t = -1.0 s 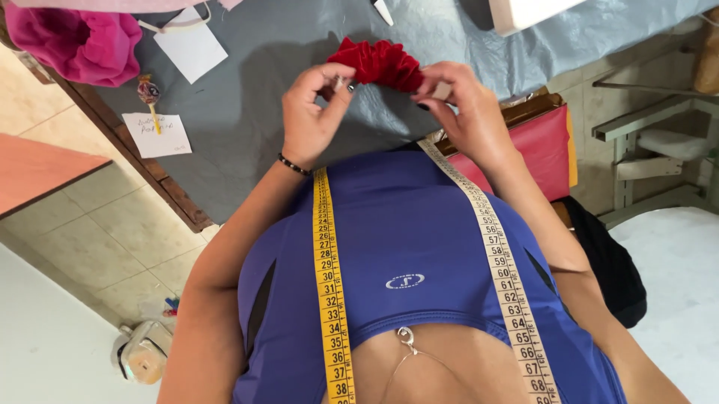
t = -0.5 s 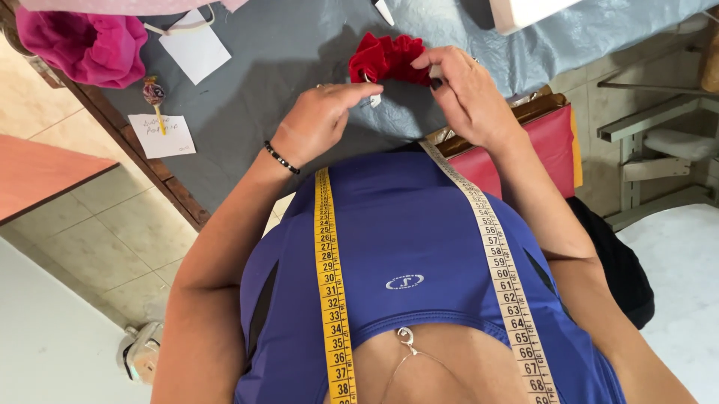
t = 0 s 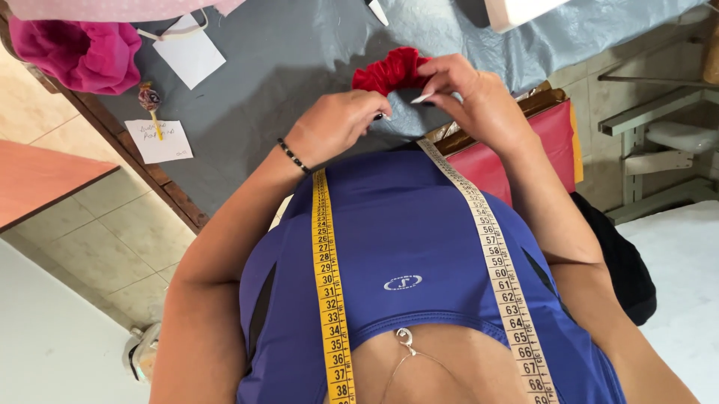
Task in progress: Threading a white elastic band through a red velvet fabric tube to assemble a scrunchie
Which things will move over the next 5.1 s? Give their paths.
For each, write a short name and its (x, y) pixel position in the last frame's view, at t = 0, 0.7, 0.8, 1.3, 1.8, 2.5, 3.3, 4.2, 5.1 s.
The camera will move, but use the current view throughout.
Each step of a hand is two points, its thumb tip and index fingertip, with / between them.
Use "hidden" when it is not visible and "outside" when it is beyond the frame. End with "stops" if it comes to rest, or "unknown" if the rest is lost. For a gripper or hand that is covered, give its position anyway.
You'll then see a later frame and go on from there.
red velvet fabric tube: (393, 70) (401, 69) (401, 69) (385, 66) (390, 53) (375, 69) stops
white elastic band: (399, 108) (396, 114) (396, 114) (397, 133) (397, 106) (381, 129) stops
left hand: (369, 116)/(384, 116) (387, 114)/(400, 103) (388, 112)/(401, 104) (385, 128)/(386, 133) (352, 144)/(366, 155) (374, 131)/(379, 128) (376, 132)/(382, 127) stops
right hand: (427, 99)/(424, 71) (409, 105)/(411, 101) (407, 108)/(410, 103) (411, 92)/(396, 87) (408, 42)/(431, 14) (389, 126)/(382, 120) (388, 127)/(386, 124) (379, 127)/(379, 120) (377, 130)/(374, 123)

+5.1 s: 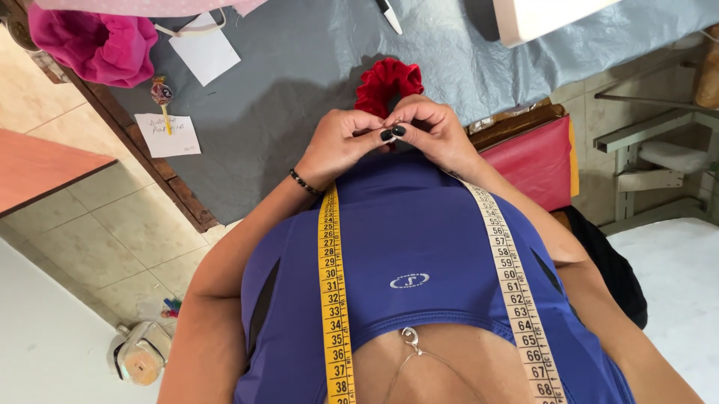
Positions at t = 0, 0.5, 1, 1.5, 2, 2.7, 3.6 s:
red velvet fabric tube: (389, 80) (388, 80) (383, 79) (385, 88) (386, 81) (389, 99) (383, 192)
white elastic band: (392, 132) (393, 131) (383, 135) (399, 123) (386, 122) (393, 120) (374, 163)
left hand: (392, 135)/(395, 130) (390, 131)/(394, 131) (379, 136)/(380, 133) (383, 135)/(385, 139) (377, 124)/(378, 130) (383, 118)/(388, 117) (367, 165)/(370, 165)
right hand: (389, 134)/(386, 127) (389, 131)/(385, 124) (384, 128)/(381, 126) (403, 35)/(375, 27) (397, 116)/(392, 119) (400, 121)/(400, 116) (384, 159)/(380, 157)

